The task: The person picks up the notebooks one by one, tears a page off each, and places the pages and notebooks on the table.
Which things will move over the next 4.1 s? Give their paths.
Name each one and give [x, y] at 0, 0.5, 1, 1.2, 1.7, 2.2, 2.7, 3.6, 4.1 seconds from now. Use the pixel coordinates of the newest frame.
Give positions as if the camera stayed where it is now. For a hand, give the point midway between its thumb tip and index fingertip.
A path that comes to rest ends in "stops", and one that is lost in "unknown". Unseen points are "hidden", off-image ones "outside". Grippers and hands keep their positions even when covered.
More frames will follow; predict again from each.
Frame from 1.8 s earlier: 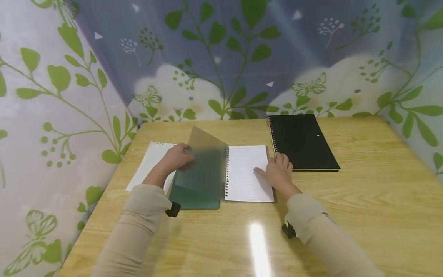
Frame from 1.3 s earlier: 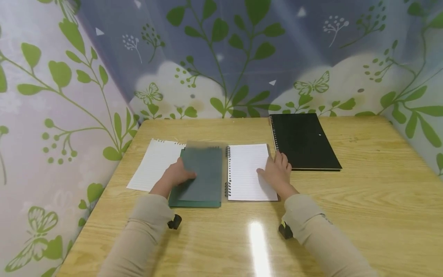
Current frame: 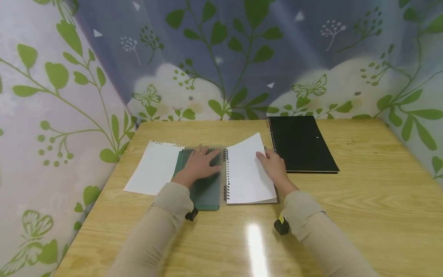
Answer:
small white lined page: [248, 171] [249, 174] [248, 175] [248, 175] [248, 175] [247, 175] [248, 174] [252, 178] [255, 182]
right hand: [258, 154] [263, 162] [263, 165] [263, 166] [260, 167] [262, 169] [261, 171] [259, 180] [259, 189]

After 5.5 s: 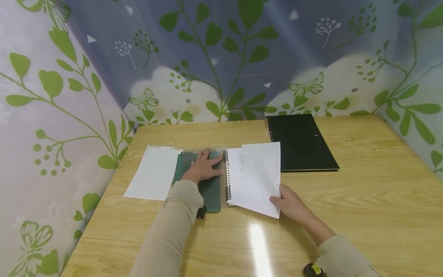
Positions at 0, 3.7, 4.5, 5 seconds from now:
gray spiral notebook: hidden [234, 176] [249, 178] [249, 175]
small white lined page: [255, 178] [373, 157] stops
right hand: [269, 189] [348, 155] [247, 148] [244, 144]

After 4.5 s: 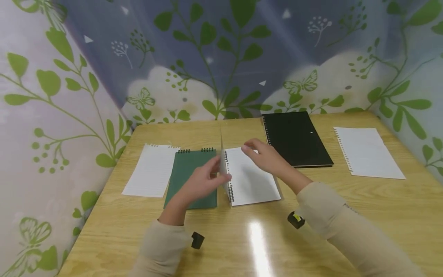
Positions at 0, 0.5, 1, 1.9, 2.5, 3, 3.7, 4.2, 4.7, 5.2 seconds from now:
gray spiral notebook: [244, 175] [245, 171] [243, 166] stops
large black spiral notebook: [296, 138] [296, 138] [296, 138] [296, 138] [296, 138] [296, 138] [298, 142] [299, 143] [302, 157] [300, 162]
left hand: [227, 162] [241, 172] [242, 179] [237, 183] [246, 163] [265, 152] [277, 155] [275, 155] [277, 175] [277, 179]
right hand: [242, 145] [239, 141] [253, 148] [252, 172] [289, 145] unknown

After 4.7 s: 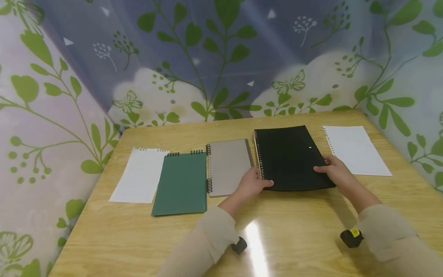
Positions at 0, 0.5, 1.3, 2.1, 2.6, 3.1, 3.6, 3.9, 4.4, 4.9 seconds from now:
large black spiral notebook: [291, 158] [289, 162] [288, 157] [277, 159] [268, 159] [265, 159] [260, 161] stops
left hand: [267, 176] [267, 179] [263, 172] [256, 138] [241, 143] [226, 145] [211, 155] [208, 158] [208, 165] [216, 160]
right hand: [310, 160] [309, 165] [308, 153] [259, 153] [240, 168] [237, 183] [293, 163] [306, 161] stops

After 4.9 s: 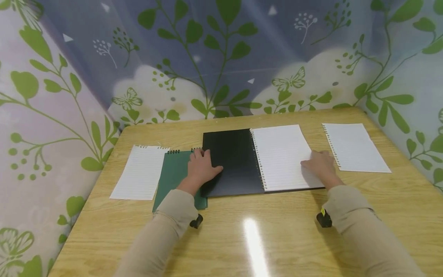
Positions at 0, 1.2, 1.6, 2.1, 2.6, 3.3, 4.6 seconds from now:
right hand: [303, 158] [302, 138] [302, 143] unknown

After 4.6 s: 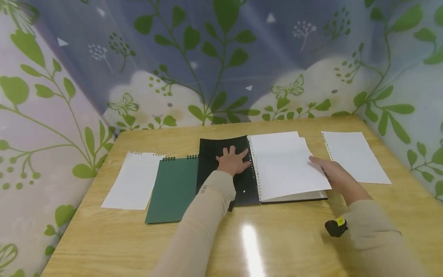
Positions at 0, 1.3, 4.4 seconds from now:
large white lined page: [289, 167] [291, 170] [396, 232]
left hand: [247, 154] [248, 154] [202, 154]
right hand: [309, 159] [314, 181] [421, 212]

